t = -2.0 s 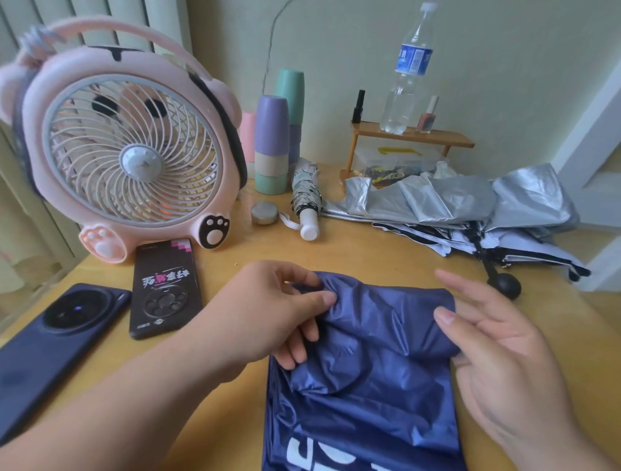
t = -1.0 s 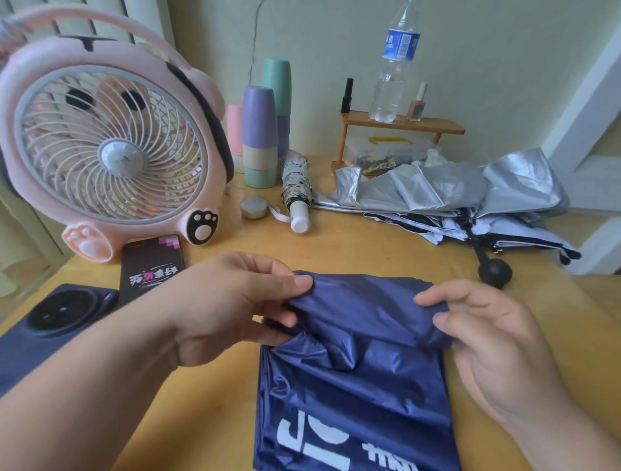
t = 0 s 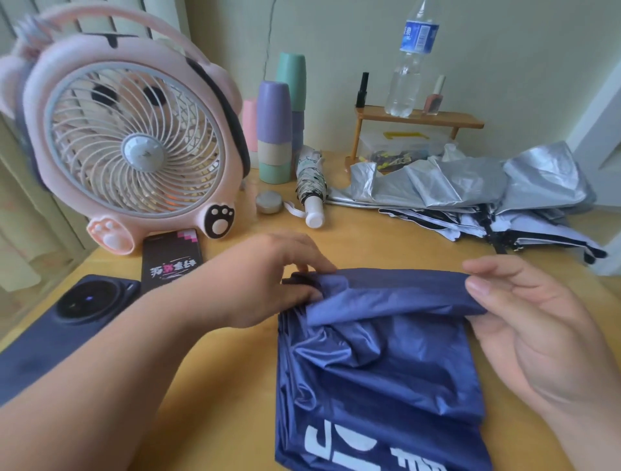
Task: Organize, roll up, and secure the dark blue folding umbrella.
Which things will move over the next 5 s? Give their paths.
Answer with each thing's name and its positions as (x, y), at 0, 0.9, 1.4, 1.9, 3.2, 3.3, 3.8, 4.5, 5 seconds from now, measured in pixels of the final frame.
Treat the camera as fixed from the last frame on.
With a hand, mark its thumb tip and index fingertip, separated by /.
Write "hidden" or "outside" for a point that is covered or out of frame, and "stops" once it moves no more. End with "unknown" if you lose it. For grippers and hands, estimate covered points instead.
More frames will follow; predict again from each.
dark blue folding umbrella: (380, 361) (382, 358) (380, 358) (384, 356) (396, 375) (391, 379) (392, 402) (382, 382) (377, 374)
left hand: (313, 294)/(333, 273) (333, 244)/(322, 232) (354, 283)/(338, 228) (359, 293)/(339, 242) (344, 368)/(311, 352) (350, 364)/(323, 360) (334, 431)/(310, 441) (308, 381)/(291, 390) (393, 338)/(376, 278)
right hand: (493, 296)/(465, 268) (473, 292)/(473, 226) (493, 288)/(467, 246) (483, 284)/(472, 250) (468, 288)/(463, 276) (443, 302)/(443, 299) (428, 370)/(425, 338) (441, 361)/(420, 345) (461, 369)/(433, 382)

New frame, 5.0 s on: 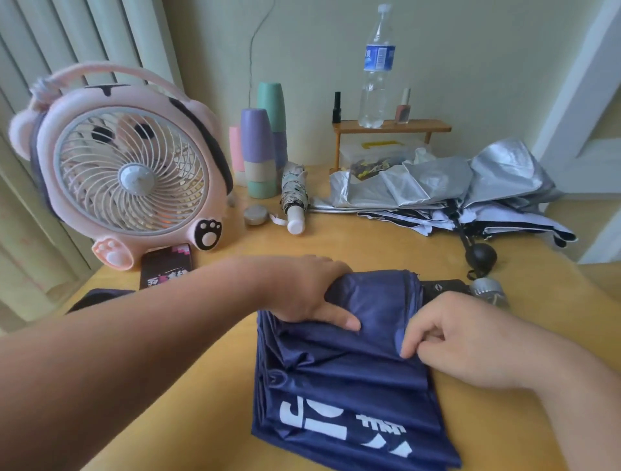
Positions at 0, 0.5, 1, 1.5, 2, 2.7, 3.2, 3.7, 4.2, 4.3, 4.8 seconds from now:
dark blue folding umbrella: (347, 354) (344, 351) (336, 281) (319, 287) (295, 292) (310, 282) (314, 284) (313, 274) (332, 317) (319, 321) (298, 297)
left hand: (359, 321)/(349, 273) (350, 329)/(326, 289) (334, 273)/(338, 248) (309, 293)/(301, 264) (273, 304)/(259, 283) (267, 287)/(266, 263) (255, 304)/(265, 290) (275, 307)/(270, 298) (297, 330)/(285, 317) (278, 338)/(276, 329) (278, 324)/(285, 328)
right hand: (419, 343)/(392, 355) (361, 332)/(356, 298) (361, 265)/(359, 230) (341, 289)/(341, 257) (318, 305)/(321, 268) (331, 306)/(332, 295) (344, 304)/(346, 298) (313, 311)/(316, 273) (313, 288)/(294, 281) (313, 290)/(289, 296) (295, 280)/(288, 274)

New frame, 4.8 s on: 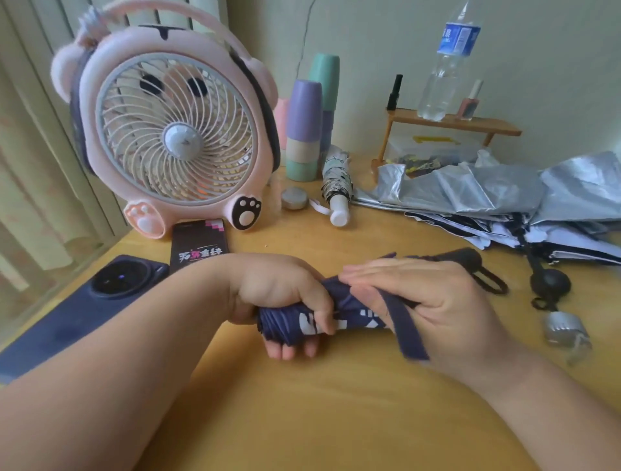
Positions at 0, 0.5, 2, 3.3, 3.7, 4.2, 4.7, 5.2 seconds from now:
dark blue folding umbrella: (354, 303) (352, 249) (348, 267) (340, 319) (321, 329) (305, 349) stops
left hand: (328, 331)/(328, 332) (337, 293)/(332, 294) (366, 281)/(373, 243) (395, 297)/(417, 295) (379, 326)/(418, 302) (355, 339)/(350, 308) (366, 340)/(387, 308) (373, 311)/(398, 301)
right hand: (358, 285)/(348, 275) (408, 251)/(390, 279) (388, 256)/(357, 246) (409, 290)/(412, 295) (394, 295)/(398, 304) (378, 313)/(382, 320) (378, 310)/(378, 311) (371, 305)/(389, 299)

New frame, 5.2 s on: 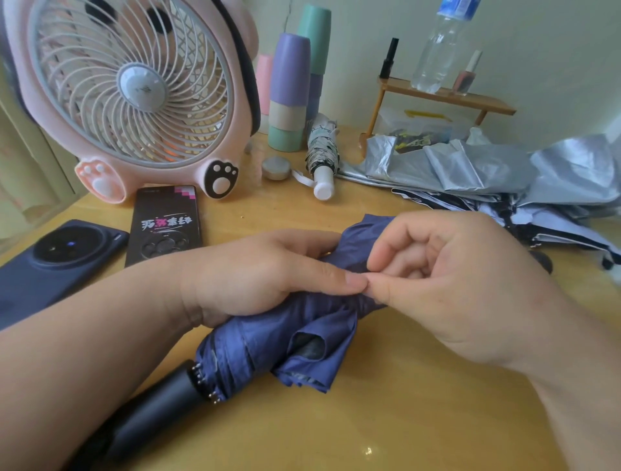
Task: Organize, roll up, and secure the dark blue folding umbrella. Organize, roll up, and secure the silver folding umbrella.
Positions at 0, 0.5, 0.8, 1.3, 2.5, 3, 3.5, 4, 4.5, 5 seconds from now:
dark blue folding umbrella: (281, 325) (304, 292) (317, 276) (287, 277) (297, 281) (317, 234) (347, 171) (361, 123) (375, 137) (375, 137)
silver folding umbrella: (500, 175) (500, 175) (500, 175) (500, 175) (500, 175) (500, 175) (500, 175) (500, 175) (499, 175) (512, 174)
left hand: (355, 288)/(382, 278) (355, 237)/(373, 239) (358, 213)/(368, 240) (315, 195)/(319, 195) (308, 161)/(301, 181) (347, 176)/(365, 191) (330, 177)/(312, 163) (327, 229)/(321, 186) (328, 249)/(341, 225) (337, 246)/(338, 233)
right hand: (353, 281)/(372, 275) (371, 224)/(403, 227) (316, 263)/(346, 243) (301, 288)/(287, 260) (327, 264)/(332, 251) (309, 277)/(308, 284) (337, 248)/(357, 206) (341, 159)/(377, 132) (523, 245)/(525, 234) (543, 243)/(551, 252)

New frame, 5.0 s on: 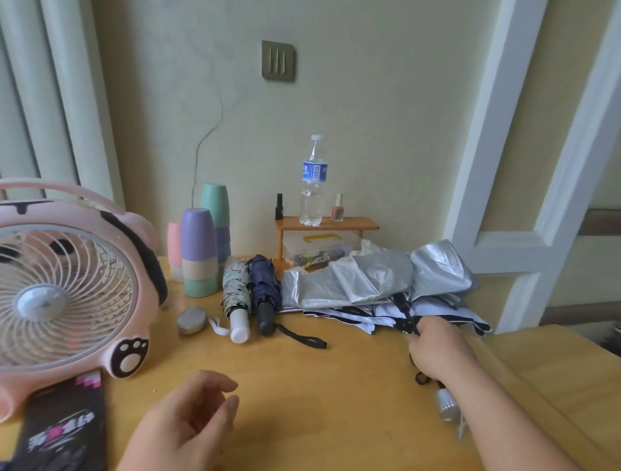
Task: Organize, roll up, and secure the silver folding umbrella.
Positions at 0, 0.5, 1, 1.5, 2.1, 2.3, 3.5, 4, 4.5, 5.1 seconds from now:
silver folding umbrella: (388, 278) (444, 202) (334, 270) (335, 351) (343, 391) (336, 402) (285, 392) (266, 375) (272, 391) (306, 381)
left hand: (242, 408)/(238, 398) (235, 416)/(237, 397) (259, 334)/(255, 258) (343, 303)/(322, 232) (323, 291)/(312, 296) (308, 298)/(295, 306) (242, 337)/(230, 299) (273, 303)/(251, 265) (295, 333)/(281, 285) (309, 324)/(276, 302)
right hand: (419, 336)/(424, 345) (459, 269)/(457, 293) (425, 297)/(428, 304) (404, 100)/(368, 188) (276, 53)/(306, 119) (265, 197)/(303, 237) (263, 340)/(309, 273) (255, 305)/(271, 261) (262, 280)/(268, 279) (301, 325)/(337, 285)

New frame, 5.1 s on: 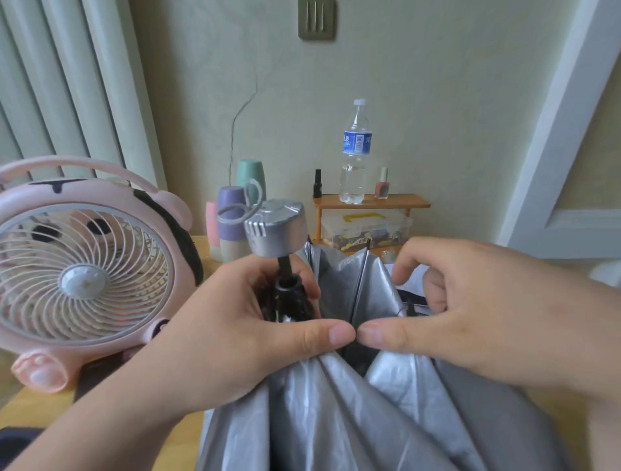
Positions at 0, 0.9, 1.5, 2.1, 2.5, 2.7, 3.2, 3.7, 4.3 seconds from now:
silver folding umbrella: (349, 388) (358, 372) (353, 378) (329, 383) (324, 393) (335, 392) (341, 416) (282, 404) (333, 429)
left hand: (356, 328)/(314, 295) (347, 298)/(324, 316) (338, 343)/(323, 326) (324, 339)/(278, 309) (347, 315)/(332, 268) (346, 313)/(326, 271) (303, 263)/(299, 257) (270, 284)/(259, 284) (379, 261)/(378, 246)
right hand: (348, 334)/(391, 277) (362, 282)/(366, 262) (345, 273)/(344, 226) (328, 308)/(344, 282) (347, 326)/(324, 304) (357, 280)/(317, 283) (333, 300)/(316, 274) (346, 353)/(337, 316) (351, 299)/(327, 279)

